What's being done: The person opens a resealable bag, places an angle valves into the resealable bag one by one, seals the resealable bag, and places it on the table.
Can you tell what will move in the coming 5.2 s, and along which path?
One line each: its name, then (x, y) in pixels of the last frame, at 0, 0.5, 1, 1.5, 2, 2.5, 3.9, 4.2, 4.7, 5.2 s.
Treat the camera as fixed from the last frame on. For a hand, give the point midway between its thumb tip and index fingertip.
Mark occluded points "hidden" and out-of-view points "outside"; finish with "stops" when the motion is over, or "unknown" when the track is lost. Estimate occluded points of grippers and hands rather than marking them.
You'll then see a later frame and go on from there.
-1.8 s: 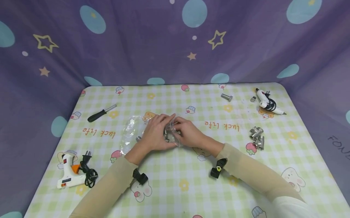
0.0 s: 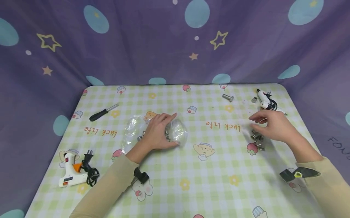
chrome angle valve: (256, 134) (257, 132) (256, 130) (251, 125) (220, 115) (190, 122) (173, 133) (170, 133) hidden hidden
right hand: (246, 123) (251, 132) (246, 134) (241, 127) (214, 117) (185, 125) (171, 136) (170, 137) (177, 132) (203, 121)

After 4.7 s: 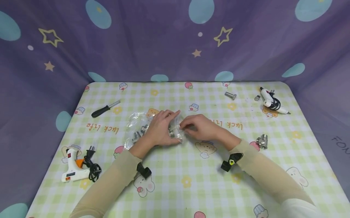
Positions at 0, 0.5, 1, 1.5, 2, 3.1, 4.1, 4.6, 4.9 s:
chrome angle valve: (262, 142) (262, 142) (262, 142) (262, 141) (262, 141) (197, 122) (175, 128) stops
right hand: (179, 130) (205, 119) (237, 122) (255, 138) (256, 144) (192, 123) (176, 127) (183, 145) (180, 146)

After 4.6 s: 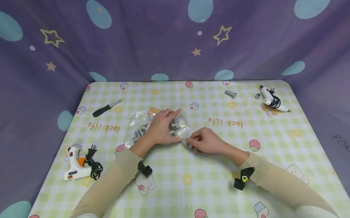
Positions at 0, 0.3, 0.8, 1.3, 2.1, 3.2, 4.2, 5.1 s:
clear resealable plastic bag: (157, 127) (157, 127) (162, 130) (164, 130) (165, 129) (185, 116) (189, 114) (189, 115)
left hand: (177, 124) (176, 125) (177, 109) (179, 109) (177, 108) (157, 88) (158, 97) (165, 99)
right hand: (184, 144) (180, 145) (179, 147) (184, 149) (186, 148) (214, 102) (218, 98) (215, 91)

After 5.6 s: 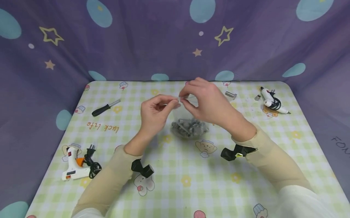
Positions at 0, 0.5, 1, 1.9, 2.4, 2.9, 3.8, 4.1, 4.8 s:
clear resealable plastic bag: (189, 121) (189, 120) (189, 120) (191, 119) (192, 120) (191, 119) (195, 117) (196, 117) (191, 131)
left hand: (172, 101) (172, 102) (173, 100) (177, 100) (179, 109) (173, 108) (172, 106) (171, 104) (167, 106)
right hand: (177, 100) (174, 102) (179, 101) (190, 101) (190, 104) (200, 103) (224, 105) (226, 104) (211, 102)

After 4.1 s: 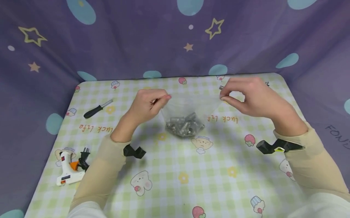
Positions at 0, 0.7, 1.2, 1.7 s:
clear resealable plastic bag: (188, 115) (185, 130) (182, 124) (181, 124)
left hand: (161, 104) (159, 104) (174, 123) (176, 125)
right hand: (218, 100) (203, 98) (186, 129) (187, 123)

